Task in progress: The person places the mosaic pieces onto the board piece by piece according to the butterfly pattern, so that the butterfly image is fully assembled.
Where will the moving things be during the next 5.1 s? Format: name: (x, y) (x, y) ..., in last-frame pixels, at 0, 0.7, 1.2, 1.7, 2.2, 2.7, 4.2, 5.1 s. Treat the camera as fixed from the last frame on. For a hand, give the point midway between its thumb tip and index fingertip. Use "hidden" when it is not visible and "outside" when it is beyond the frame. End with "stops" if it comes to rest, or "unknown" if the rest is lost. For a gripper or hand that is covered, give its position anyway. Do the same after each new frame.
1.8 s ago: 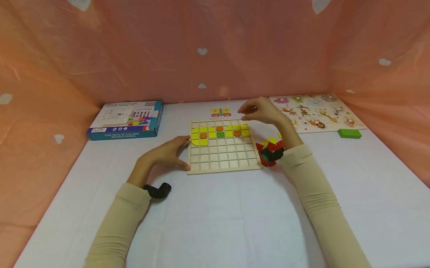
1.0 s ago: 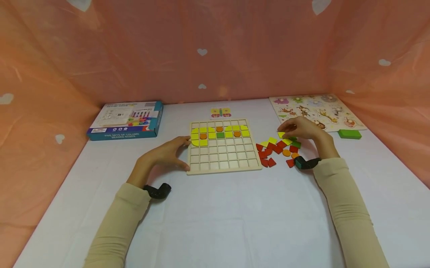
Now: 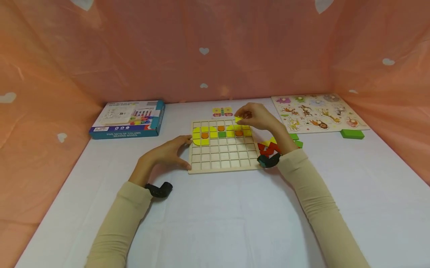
yellow square tile: (238, 119) (213, 140) stops
green square tile: (299, 144) (299, 144) (299, 144) (299, 144) (299, 144) (299, 144) (222, 140) (223, 141)
right hand: (234, 120) (208, 141) (208, 142) (225, 127) (289, 126) (296, 144) (218, 141) (220, 136)

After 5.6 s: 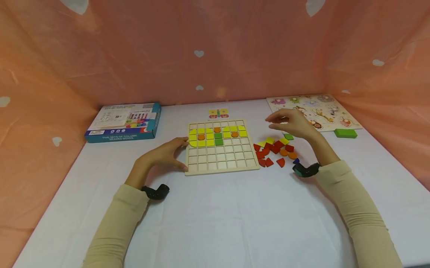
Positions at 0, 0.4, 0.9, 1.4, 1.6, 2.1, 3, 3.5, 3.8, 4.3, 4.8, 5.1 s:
yellow square tile: (284, 141) (284, 141) (284, 141) (284, 140) (284, 140) (284, 128) (227, 140) stops
yellow square tile: (269, 141) (269, 141) (269, 141) (269, 141) (269, 141) (269, 141) (269, 141) (269, 141) (269, 141) (269, 139) (266, 132) (243, 133)
right hand: (265, 124) (289, 132) (286, 138) (284, 139) (282, 141) (279, 129) (224, 141) (229, 133) (257, 131) (265, 137) (262, 133) (241, 134)

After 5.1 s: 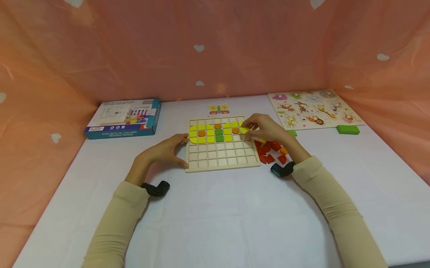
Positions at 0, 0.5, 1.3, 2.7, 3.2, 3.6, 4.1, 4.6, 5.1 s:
yellow square tile: (244, 130) (236, 137) stops
yellow quarter-circle tile: (262, 141) (262, 141) (262, 141) (265, 136) (267, 135) (264, 132) (246, 135) stops
right hand: (242, 131) (233, 137) (244, 133) (261, 131) (263, 136) (260, 134) (242, 136) stops

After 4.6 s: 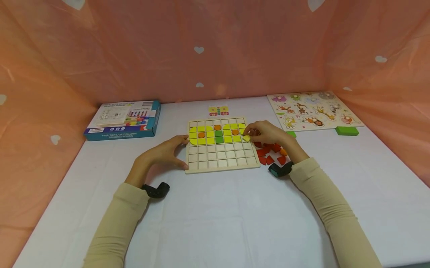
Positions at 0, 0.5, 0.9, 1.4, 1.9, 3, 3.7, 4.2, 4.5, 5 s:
red quarter-circle tile: (258, 144) (258, 144) (258, 144) (258, 144) (258, 144) (259, 140) (254, 135) (198, 145) (193, 149) (192, 150)
right hand: (244, 138) (243, 138) (243, 138) (260, 122) (287, 131) (254, 137) (251, 136) (196, 145) (189, 149) (188, 150)

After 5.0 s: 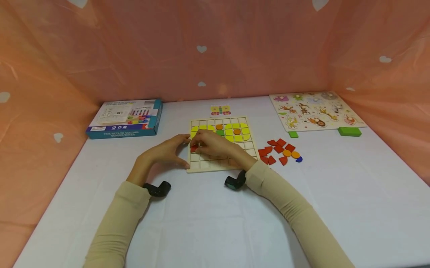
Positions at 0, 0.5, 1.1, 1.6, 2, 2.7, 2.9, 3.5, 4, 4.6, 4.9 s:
red square tile: (281, 142) (281, 142) (281, 142) (281, 142) (280, 141) (262, 126) (236, 130) (203, 145) stops
right hand: (190, 150) (190, 150) (228, 133) (276, 138) (277, 142) (257, 128) (232, 132) (198, 148) stops

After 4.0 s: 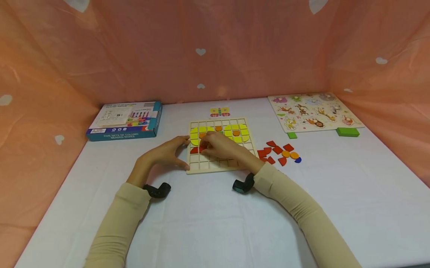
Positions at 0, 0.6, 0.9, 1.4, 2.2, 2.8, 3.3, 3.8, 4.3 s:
red square tile: (289, 148) (289, 148) (289, 148) (289, 148) (288, 147) (275, 137) (220, 143) (213, 148) (212, 149)
right hand: (198, 150) (198, 150) (199, 148) (247, 131) (286, 147) (273, 139) (217, 145) (209, 148) (208, 149)

